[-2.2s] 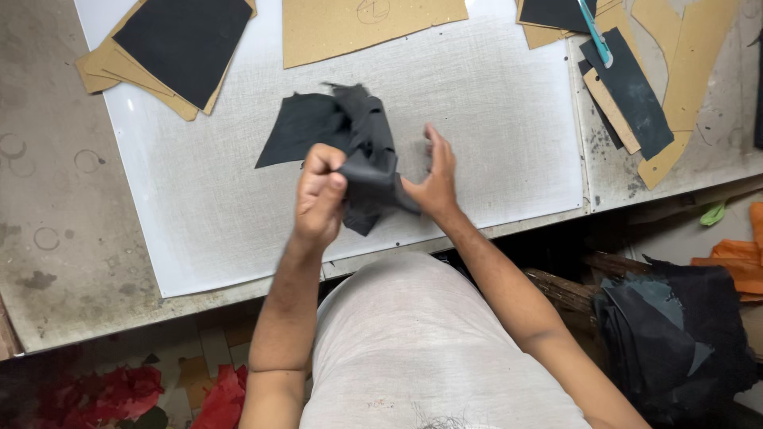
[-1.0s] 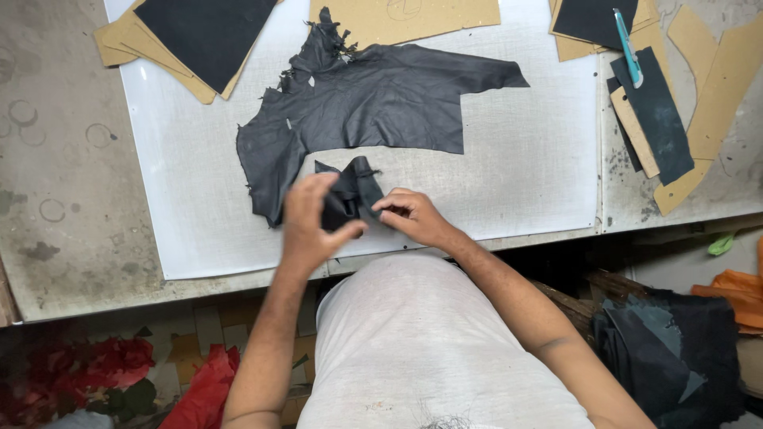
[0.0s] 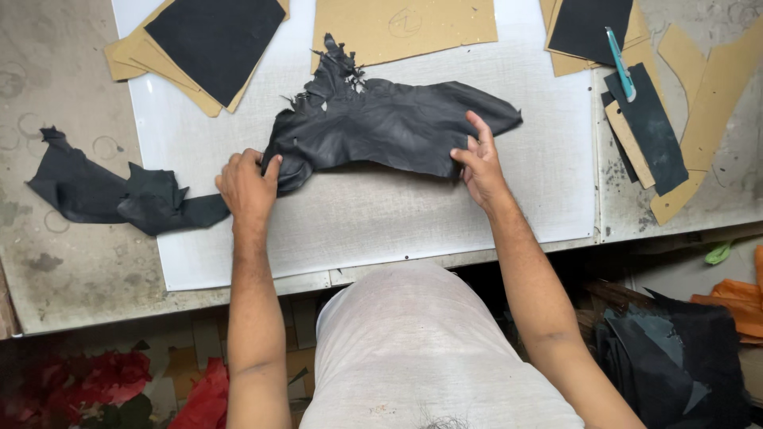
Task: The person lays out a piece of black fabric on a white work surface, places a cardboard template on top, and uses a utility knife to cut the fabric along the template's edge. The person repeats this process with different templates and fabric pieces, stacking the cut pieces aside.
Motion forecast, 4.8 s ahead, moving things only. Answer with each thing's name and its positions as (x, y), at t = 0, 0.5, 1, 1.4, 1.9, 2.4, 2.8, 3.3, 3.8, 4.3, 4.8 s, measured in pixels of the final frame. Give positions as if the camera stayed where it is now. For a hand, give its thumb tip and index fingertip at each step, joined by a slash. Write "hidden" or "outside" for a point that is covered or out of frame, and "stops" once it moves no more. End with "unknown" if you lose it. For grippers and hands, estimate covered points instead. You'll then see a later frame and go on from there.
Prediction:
ragged black leather hide: (352, 129) (354, 140) (362, 155) (365, 159) (323, 179) (324, 166) (334, 168) (334, 164) (308, 173) stops
teal utility knife: (621, 66) (621, 66) (621, 66) (621, 66) (621, 66) (621, 66) (621, 66) (621, 66) (612, 41) (615, 67) (545, 179)
wide cardboard template with circled mark: (405, 26) (405, 26) (405, 26) (405, 26) (405, 26) (405, 26) (405, 26) (405, 26) (405, 26) (405, 26) (418, 36)
left hand: (276, 157)/(256, 157) (267, 152)/(250, 154) (256, 196)/(240, 174) (354, 179)/(340, 142) (492, 189)/(493, 141) (318, 163)/(291, 128) (312, 158)/(294, 126) (360, 187)/(332, 143) (400, 182)/(361, 132) (346, 84)/(312, 44) (284, 24)/(273, 20)
right hand: (456, 155)/(468, 120) (486, 139)/(517, 84) (452, 189)/(489, 145) (449, 193)/(484, 146) (479, 174)/(500, 142) (337, 216)/(330, 166) (386, 203)/(399, 147) (442, 155)/(471, 109) (591, 93)/(597, 76) (597, 96)/(606, 78) (528, 192)/(527, 172)

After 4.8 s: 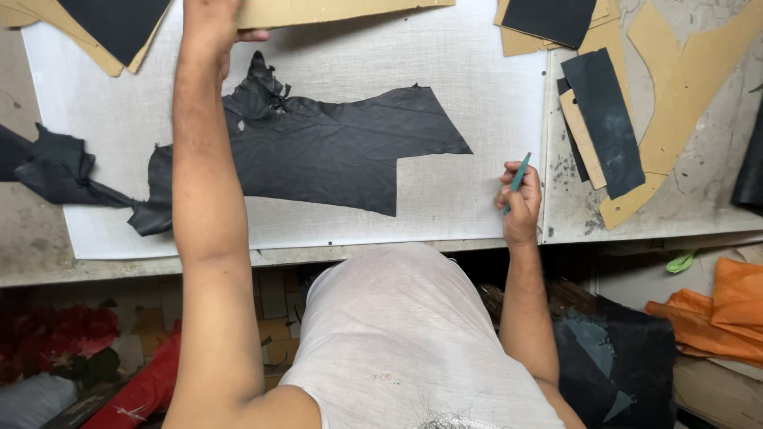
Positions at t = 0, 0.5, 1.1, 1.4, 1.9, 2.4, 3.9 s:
ragged black leather hide: (286, 153) (286, 153) (286, 153) (224, 167) (231, 175) (261, 141) (294, 99)
teal utility knife: (519, 176) (483, 172) (472, 141) (400, 152) (310, 184) (486, 136) (521, 84)
wide cardboard template with circled mark: (340, 10) (341, 179) (337, 145) (320, 143) (329, 143) (361, 120) (464, 171)
left hand: outside (299, 189)/(292, 167) (300, 197)/(291, 173) (287, 145)/(270, 119) (292, 86)/(274, 85) (298, 188)/(297, 175) (474, 168)/(487, 143)
right hand: (510, 186)/(511, 165) (473, 171)/(494, 138) (470, 146)/(475, 129) (422, 144)/(411, 131) (339, 193)/(328, 159) (478, 144)/(482, 130) (472, 81)/(483, 89)

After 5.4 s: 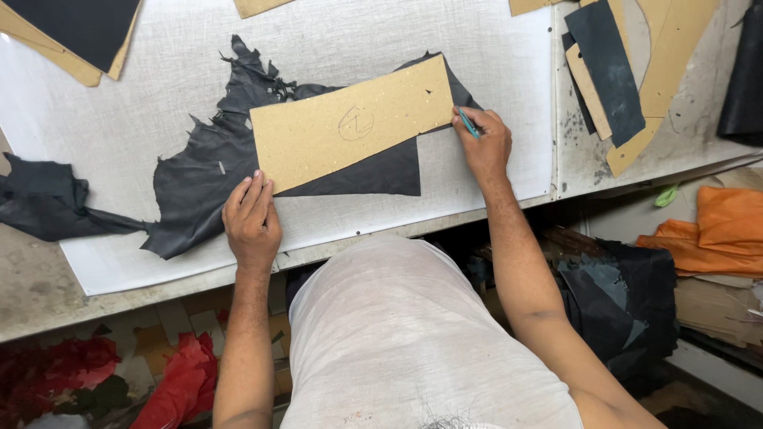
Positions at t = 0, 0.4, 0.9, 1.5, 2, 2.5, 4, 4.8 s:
teal utility knife: (469, 124) (468, 122) (470, 132) (230, 201) (208, 102) (255, 122) (395, 185) (401, 185)
wide cardboard template with circled mark: (354, 123) (350, 121) (363, 123) (341, 131) (333, 142) (327, 154) (351, 140) (361, 137)
left hand: (268, 195)/(270, 182) (265, 196)/(268, 183) (275, 199)/(276, 182) (343, 210)/(307, 180) (342, 211)/(304, 180) (342, 212)/(310, 184) (280, 181)/(297, 172) (281, 166)/(320, 121)
right hand: (453, 120)/(456, 111) (451, 119)/(453, 109) (462, 134)/(469, 114) (250, 188)/(228, 192) (225, 83)/(197, 104) (275, 132)/(253, 127) (406, 198)/(394, 181) (396, 161)/(379, 160)

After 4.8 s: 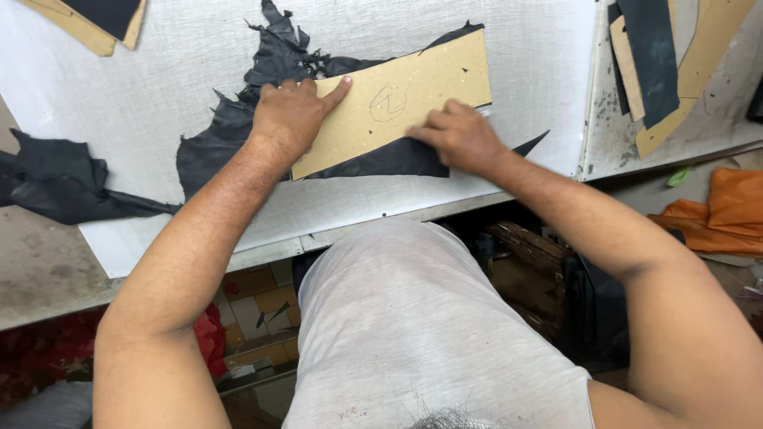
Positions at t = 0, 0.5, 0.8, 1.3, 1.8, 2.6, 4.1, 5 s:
ragged black leather hide: (227, 137) (227, 137) (227, 137) (227, 137) (227, 137) (227, 137) (227, 137) (233, 177)
teal utility knife: (435, 159) (438, 159) (552, 149) (549, 132) (493, 74) (482, 109) outside (289, 87)
wide cardboard template with circled mark: (389, 102) (384, 101) (385, 136) (407, 140) outside stops
wide cut black leather panel: hidden hidden (381, 96) (381, 96) (361, 113) (403, 121) outside outside
long wedge-shaped black leather offcut: (393, 161) (394, 158) (527, 163) hidden hidden hidden hidden hidden
left hand: (304, 135)/(347, 85) (297, 124)/(340, 81) (349, 186)/(321, 133) (318, 169)/(312, 162) (379, 170)/(367, 125) (366, 154)/(362, 145) (151, 95)/(127, 79) (223, 151)/(215, 168)
right hand: (429, 131)/(410, 130) (433, 163)/(446, 120) (545, 159)/(554, 158) (530, 131)/(532, 125) (472, 73)/(481, 76) (447, 118)/(456, 87) outside (304, 98)/(285, 86)

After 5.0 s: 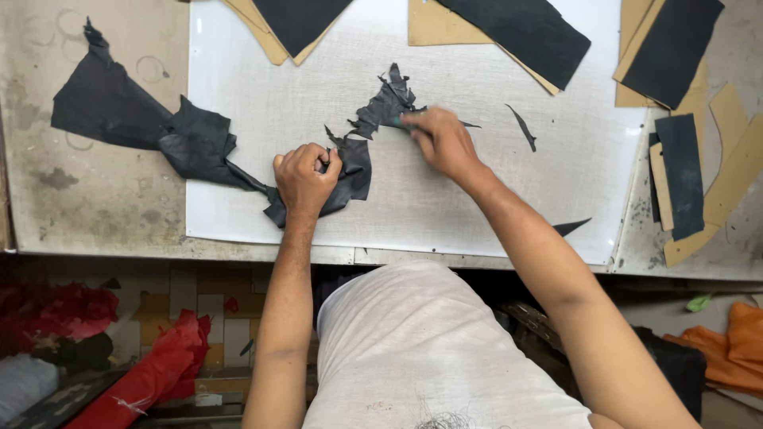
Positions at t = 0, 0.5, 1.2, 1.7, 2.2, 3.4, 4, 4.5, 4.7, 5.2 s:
ragged black leather hide: (334, 176) (357, 186) (385, 105) (358, 104) (414, 75) (402, 154) (406, 153) (414, 142) (415, 141) (442, 181)
teal utility knife: (405, 123) (558, 183) (574, 230) (497, 128) (681, 115) (574, 178) (574, 180) (569, 179) (570, 176) (717, 192)
left hand: (333, 155)/(323, 166) (335, 164)/(341, 165) (382, 101)/(387, 77) (296, 103)/(287, 101) unknown
right hand: (414, 134)/(403, 121) (542, 183)/(546, 182) (560, 217)/(556, 211) (479, 135)/(483, 139) (628, 114)/(632, 105) (553, 179)/(569, 173) (551, 179)/(568, 173) (554, 178)/(570, 171) (550, 176)/(566, 169) (704, 210)/(687, 200)

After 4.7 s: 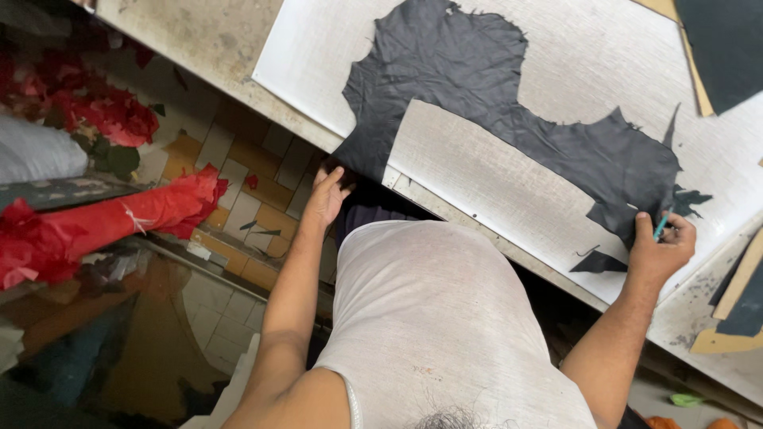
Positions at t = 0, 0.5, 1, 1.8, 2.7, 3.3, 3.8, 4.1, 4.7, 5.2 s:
ragged black leather hide: (507, 119) (526, 171) (604, 129) (561, 124) (559, 118) stops
teal utility knife: (660, 225) outside (629, 369) (652, 210) (690, 261) outside outside (721, 237) (587, 128) (607, 156)
narrow dark leather strip: (748, 304) (748, 304) (748, 304) (748, 304) (748, 304) outside outside stops
narrow rectangular cardboard template: hidden hidden hidden hidden hidden outside outside (688, 191) (498, 113) (501, 111)
left hand: (340, 172)/(336, 158) (405, 69)/(396, 41) (503, 51)/outside (539, 181)/(547, 108) (638, 259)/(686, 205) (619, 181)/(653, 132) (531, 162)/(532, 99) (409, 109)/(379, 55) (417, 124)/(426, 104) (424, 119)/(430, 111)
right hand: (638, 216)/(659, 217) outside (611, 365)/(610, 365) (625, 198)/(630, 206) (687, 252)/(687, 243) outside outside unknown

